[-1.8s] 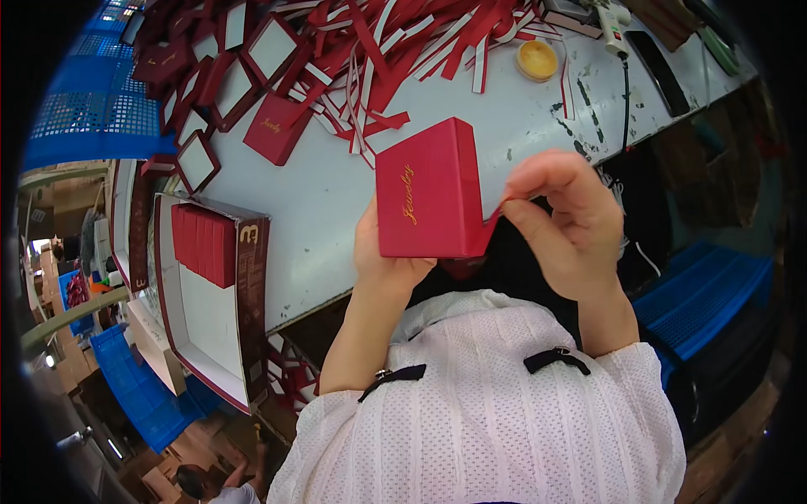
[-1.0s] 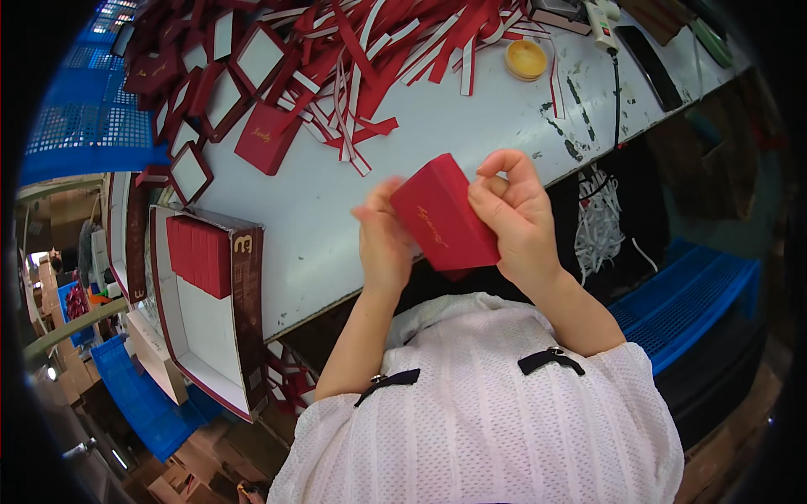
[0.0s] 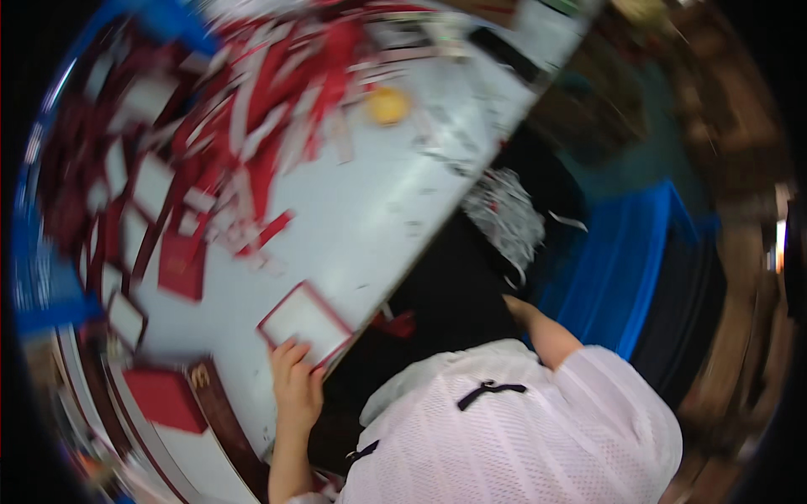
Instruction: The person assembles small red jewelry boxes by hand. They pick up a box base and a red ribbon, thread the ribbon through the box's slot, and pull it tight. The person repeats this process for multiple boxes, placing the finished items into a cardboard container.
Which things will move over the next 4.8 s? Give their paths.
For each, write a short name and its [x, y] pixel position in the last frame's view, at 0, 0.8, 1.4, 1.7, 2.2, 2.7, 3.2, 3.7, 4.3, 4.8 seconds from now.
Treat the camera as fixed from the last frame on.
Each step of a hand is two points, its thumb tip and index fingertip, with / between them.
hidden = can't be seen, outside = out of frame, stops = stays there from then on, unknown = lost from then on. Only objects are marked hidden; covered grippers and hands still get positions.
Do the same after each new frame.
red jewelry box lid: [305, 328] [141, 411] [141, 393] [136, 396] [136, 396] [136, 396] [136, 396] [136, 396] [136, 396] hidden
red jewelry box lid: [183, 265] [183, 265] [183, 265] [183, 265] [183, 265] [183, 265] [183, 265] [183, 265] [200, 279] [320, 298]
red ribbon strip: hidden hidden hidden hidden [375, 312] [386, 302] [351, 320] [401, 351] [413, 283] [391, 209]
left hand: [322, 368]/[312, 370] [166, 461]/[167, 447] [124, 413]/[126, 406] [274, 319]/[260, 291] [325, 319]/[336, 315] [382, 309]/[388, 313] [269, 378]/[273, 370] [380, 373]/[393, 357] [236, 282]/[175, 292] [310, 373]/[302, 309]
right hand: [487, 299]/[477, 306] [478, 274]/[475, 272] [281, 224]/[275, 215] [306, 264]/[301, 263] [424, 336]/[430, 339] [411, 297]/[397, 290] [538, 204]/[531, 201] [408, 357]/[398, 304] [409, 293]/[407, 313] [370, 269]/[381, 256]

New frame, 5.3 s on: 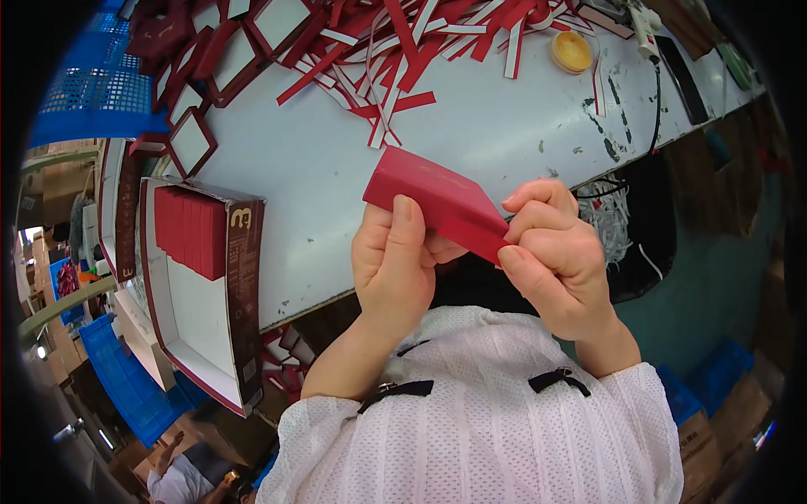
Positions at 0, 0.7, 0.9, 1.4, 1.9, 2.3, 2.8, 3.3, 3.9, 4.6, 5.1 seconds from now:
red jewelry box lid: [435, 202] [418, 189] [416, 190] [419, 215] [412, 195] [413, 193] [423, 210] [418, 176] [430, 182] [434, 194] [450, 228]
red ribbon strip: [479, 239] [468, 233] [462, 227] [448, 233] [460, 235] [455, 231] [439, 228] [462, 215] [459, 209] [492, 236] [488, 260]
left hand: [394, 206]/[434, 182] [425, 212]/[424, 178] [415, 207]/[426, 181] [329, 227]/[346, 202] [383, 209]/[410, 184] [378, 207]/[415, 180] [330, 204]/[364, 187] [413, 187]/[436, 165] [349, 188]/[391, 168] [377, 184]/[424, 172] [397, 198]/[447, 183]
right hand: [506, 257]/[524, 274] [497, 250]/[519, 263] [494, 237]/[514, 244] [521, 202]/[510, 187] [486, 253]/[484, 229] [493, 237]/[494, 202] [512, 207]/[498, 187] [486, 230]/[493, 203] [528, 194]/[524, 177] [517, 202]/[529, 176] [527, 200]/[564, 147]

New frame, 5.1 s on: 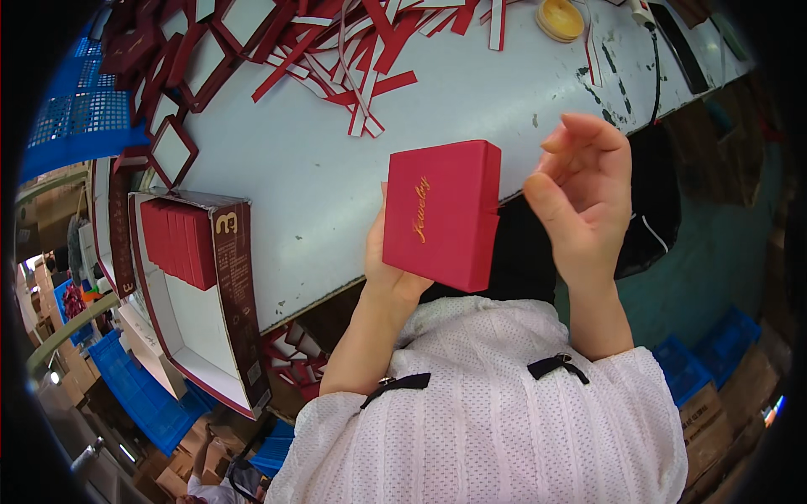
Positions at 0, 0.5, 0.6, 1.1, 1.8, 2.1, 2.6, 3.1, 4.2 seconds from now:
red jewelry box lid: [441, 214] [429, 223] [426, 221] [407, 239] [212, 284] [151, 236] [161, 219] [148, 230] [150, 226]
left hand: [382, 187]/[435, 166] [367, 195]/[418, 182] [351, 202]/[404, 182] [389, 281]/[391, 213] [187, 345]/[185, 328] [140, 264]/[141, 251] [146, 257]/[151, 236] [147, 254]/[147, 249] [319, 207]/[346, 220]
right hand: [521, 181]/[559, 120] [484, 193]/[449, 208] [486, 169]/[444, 194] [411, 256]/[445, 256] [397, 267]/[371, 184] [424, 184]/[412, 157] [422, 192]/[412, 172] [384, 82]/[360, 79] [451, 214]/[445, 189]

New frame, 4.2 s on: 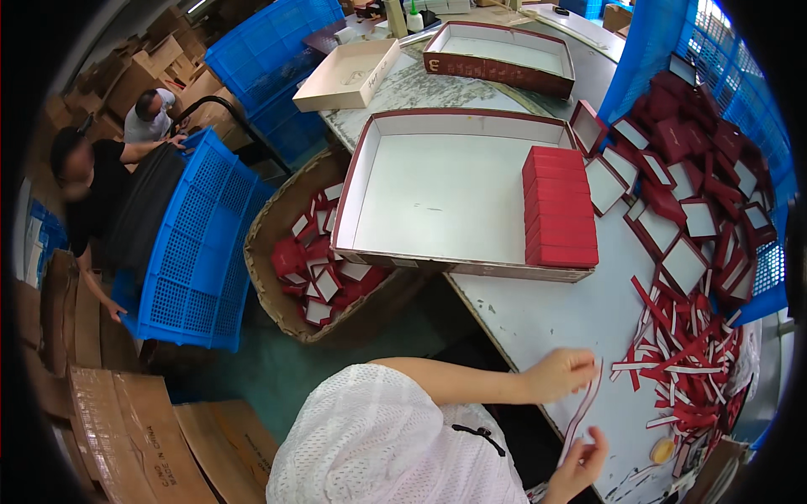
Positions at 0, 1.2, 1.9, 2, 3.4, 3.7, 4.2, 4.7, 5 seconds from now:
red jewelry box lid: [685, 266] [685, 266] [685, 266] [685, 266] [685, 266] [685, 266] [679, 264] [665, 309] [626, 424]
red box lid with white interior: hidden hidden hidden hidden hidden hidden hidden [614, 327] [623, 341]
red ribbon strip: [583, 409] [544, 440] [499, 427] [492, 420] [544, 489] outside outside [554, 494] [613, 493]
left hand: [597, 369]/[584, 383] [564, 419]/[560, 418] [498, 395]/[493, 399] [472, 391]/[473, 396] [534, 490]/[536, 493] outside [659, 283]/[666, 271] [662, 287]/[666, 287] [624, 378]/[637, 390]
right hand: [584, 438]/[595, 431] [576, 420]/[576, 416] [527, 382]/[520, 382] [522, 364]/[515, 367] outside outside outside [551, 498]/[541, 488] [605, 489]/[603, 480]

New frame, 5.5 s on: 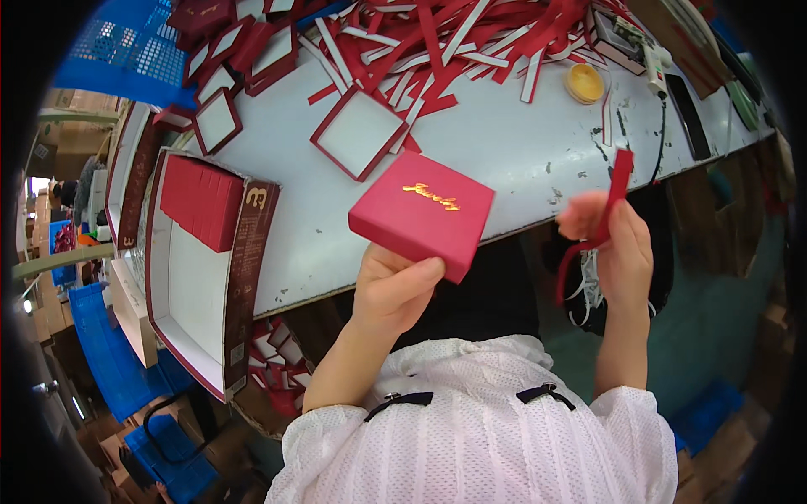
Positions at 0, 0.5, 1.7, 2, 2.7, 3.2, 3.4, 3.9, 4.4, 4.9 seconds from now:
red jewelry box lid: [422, 212] [433, 223] [451, 214] [447, 212] [449, 227] [446, 195] [457, 208] [439, 199] [450, 221] [453, 230]
red ribbon strip: [605, 220] [467, 266] [476, 257] [475, 249] [461, 250] [467, 246] [469, 235] [466, 255] [461, 253] [507, 279]
left hand: [431, 257]/[438, 208] [441, 279]/[457, 235] [438, 238]/[448, 211] [359, 219]/[387, 199] [356, 228]/[391, 208] [387, 214]/[417, 183] [367, 205]/[403, 191] [379, 222]/[411, 191] [365, 223]/[410, 208] [403, 219]/[449, 203]
right hand: [616, 199]/[578, 202] [488, 280]/[507, 308] [496, 271]/[512, 299] [549, 243]/[533, 213] [539, 238]/[520, 213] [522, 244]/[512, 221] [540, 224]/[533, 205] [509, 253]/[506, 232] [524, 230]/[522, 209] [535, 254]/[542, 224]

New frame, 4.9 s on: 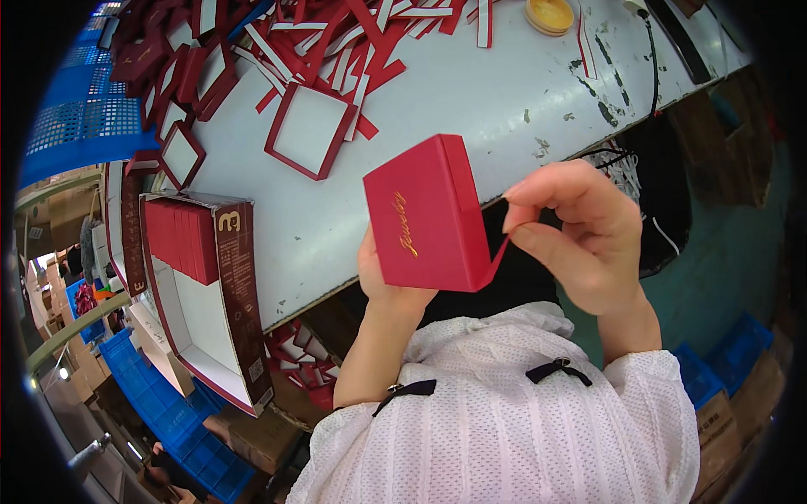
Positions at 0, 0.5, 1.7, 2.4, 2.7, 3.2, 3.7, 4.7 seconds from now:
red jewelry box lid: [425, 214] [436, 229] [133, 258] [138, 231] [138, 231] [138, 231] hidden hidden
red ribbon strip: hidden hidden [362, 121] [381, 118] [381, 126] [418, 184] [433, 230] hidden
left hand: [372, 210]/[416, 183] [391, 207]/[436, 183] [125, 276]/[130, 264] [281, 191]/[277, 173] [390, 190]/[388, 180] [406, 183]/[418, 189] [427, 256]/[436, 254] [427, 363]/[429, 353]
right hand: [519, 230]/[518, 195] [501, 242]/[500, 208] [381, 111]/[355, 97] [396, 110]/[382, 107] [395, 113]/[392, 106] [433, 184]/[442, 179] [458, 229]/[446, 223] [439, 348]/[427, 347]

